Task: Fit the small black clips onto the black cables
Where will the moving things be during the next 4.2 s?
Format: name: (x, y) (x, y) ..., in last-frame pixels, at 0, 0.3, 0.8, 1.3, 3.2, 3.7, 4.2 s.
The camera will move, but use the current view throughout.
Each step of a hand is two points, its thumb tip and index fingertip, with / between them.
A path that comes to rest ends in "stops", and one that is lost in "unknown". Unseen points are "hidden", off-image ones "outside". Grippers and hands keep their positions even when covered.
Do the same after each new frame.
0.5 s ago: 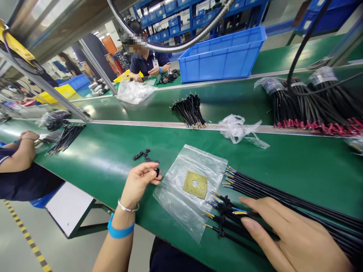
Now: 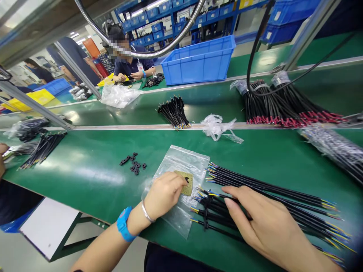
small black clip: (187, 180) (190, 185) (199, 195) (201, 196) (213, 221) (215, 216) (214, 210)
black cable with coloured wire ends: (264, 214) (267, 218) (264, 224) (270, 223) (264, 229) (263, 233) (264, 229)
left hand: (182, 184)/(187, 187) (188, 188)/(194, 187) (201, 197)/(192, 186) (198, 197)/(190, 186) (221, 234)/(212, 216) (224, 228)/(214, 218) (218, 223)/(215, 202)
right hand: (228, 201)/(223, 191) (229, 202)/(223, 192) (225, 208)/(216, 203) (227, 205)/(218, 201) unknown

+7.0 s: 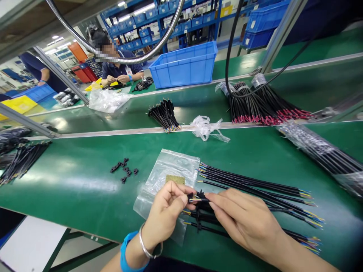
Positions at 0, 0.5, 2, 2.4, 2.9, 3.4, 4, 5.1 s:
small black clip: (190, 198) (192, 205) (211, 219) (215, 188) (205, 188) stops
black cable with coloured wire ends: (255, 216) (263, 221) (261, 235) (271, 212) (251, 213) stops
small black clip: hidden hidden hidden hidden (121, 180) (146, 178) (177, 183) (189, 192)
black cable with coloured wire ends: hidden hidden hidden hidden hidden hidden (260, 196) (251, 215)
left hand: (188, 196)/(184, 202) (195, 214)/(184, 205) (222, 231)/(216, 212) (180, 197)/(175, 175) (124, 180)/(124, 177) (150, 180)/(146, 176) (172, 187)/(180, 179) (183, 197)/(181, 186)
right hand: (217, 205)/(206, 198) (223, 209)/(211, 199) (223, 218)/(223, 234) (223, 195)/(217, 198) (223, 186)/(218, 189) (220, 189)/(215, 188) (227, 180)/(220, 173) (217, 207)/(210, 203)

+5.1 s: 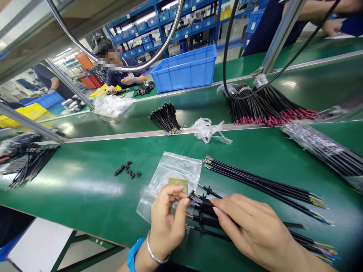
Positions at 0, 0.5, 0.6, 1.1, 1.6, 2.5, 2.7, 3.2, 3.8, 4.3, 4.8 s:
small black clip: (191, 195) (202, 219) (201, 223) (209, 223) (211, 219) hidden hidden hidden hidden hidden hidden
black cable with coloured wire ends: (255, 219) (247, 218) (249, 222) (255, 232) (260, 233) (258, 217) (258, 217) (257, 215) (260, 216) (248, 214) hidden
left hand: (185, 200)/(182, 189) (209, 232)/(202, 210) (211, 234)/(206, 215) (222, 236)/(217, 220) (220, 226)/(217, 212) (129, 181)/(130, 179) (130, 178)/(130, 172) (191, 191)/(194, 183) (217, 198)/(218, 191) (132, 172)/(132, 167) (139, 178)/(141, 176)

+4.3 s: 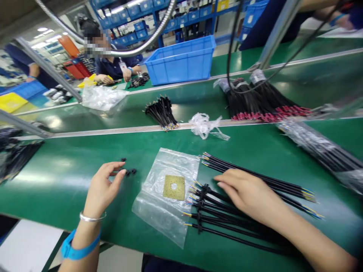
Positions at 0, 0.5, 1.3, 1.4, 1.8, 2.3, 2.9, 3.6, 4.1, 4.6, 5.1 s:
small black clip: hidden (131, 176) (184, 181) (185, 185) (187, 191) (192, 195) (197, 200) (212, 225) (216, 232) (214, 220) (214, 206)
black cable with coloured wire ends: hidden (251, 176) (283, 192) (271, 191) (257, 215) (266, 220) (265, 218) (269, 231) (263, 240) (259, 230) (254, 220)
black cable with coloured wire ends: hidden (249, 187) (311, 212) (283, 202) (251, 209) (256, 213) (263, 216) (256, 229) (255, 231) (251, 224) (254, 220)
left hand: (127, 170)/(127, 165) (135, 176)/(137, 173) (180, 185)/(186, 179) (181, 188)/(188, 179) (185, 188)/(178, 180) (189, 194)/(181, 187) (192, 205)/(189, 195) (217, 241)/(211, 220) (222, 242)/(219, 232) (229, 233)/(218, 215) (206, 209)/(209, 199)
right hand: (224, 183)/(217, 181) (225, 182)/(229, 183) (251, 184)/(252, 183) (245, 190)/(240, 188) (228, 211)/(216, 205) (229, 211)/(217, 206) (235, 209)/(224, 203) (236, 229)/(223, 229) (229, 233)/(226, 243) (230, 221)/(227, 234) (224, 213)/(219, 220)

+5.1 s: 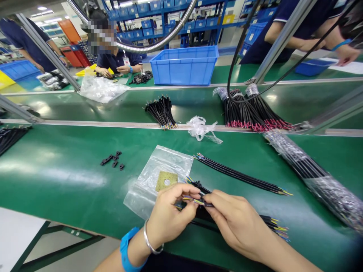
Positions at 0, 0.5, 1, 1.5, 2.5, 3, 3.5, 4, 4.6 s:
small black clip: (202, 199) (197, 185) hidden hidden hidden hidden hidden hidden hidden
black cable with coloured wire ends: (235, 212) (234, 202) (238, 197) (244, 204) (238, 208) (245, 212) (239, 212) (234, 217) (238, 218)
small black clip: hidden hidden (120, 174) (159, 179) (184, 189) (186, 190) (194, 205) (200, 217) (201, 208)
left hand: (194, 202)/(198, 193) (132, 171)/(129, 162) (123, 174)/(122, 172) (158, 179)/(159, 177) (178, 190)/(174, 184) (177, 193)/(176, 188) (196, 212)/(190, 191) (203, 223)/(213, 209) (208, 213)/(210, 201)
right hand: (211, 205)/(205, 212) (207, 194)/(201, 190) (214, 191)/(209, 180) (212, 190)/(207, 182) (208, 201)/(202, 198) (211, 206)/(206, 205) (218, 213)/(207, 209) (216, 222)/(207, 228) (212, 210)/(209, 220)

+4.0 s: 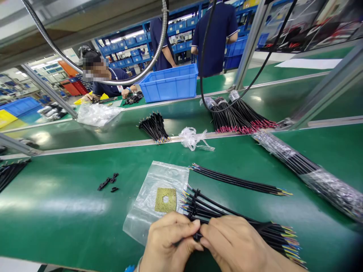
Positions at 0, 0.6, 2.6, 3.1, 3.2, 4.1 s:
small black clip: (197, 236) (198, 225) hidden hidden hidden hidden
small black clip: (115, 190) (115, 190) (142, 197) (169, 202) (168, 199) (181, 195)
black cable with coloured wire ends: hidden hidden (237, 186) (240, 200) (239, 199) (243, 216)
left hand: (202, 241)/(207, 224) (206, 230)/(206, 216) (143, 197)/(143, 195) (170, 204)/(167, 201) (169, 200)/(165, 201) (176, 192)/(172, 199)
right hand: (211, 239)/(207, 247) (209, 226)/(208, 237) (214, 185)/(212, 179) (212, 192)/(205, 187) (211, 191)/(204, 188) (212, 209)/(200, 205)

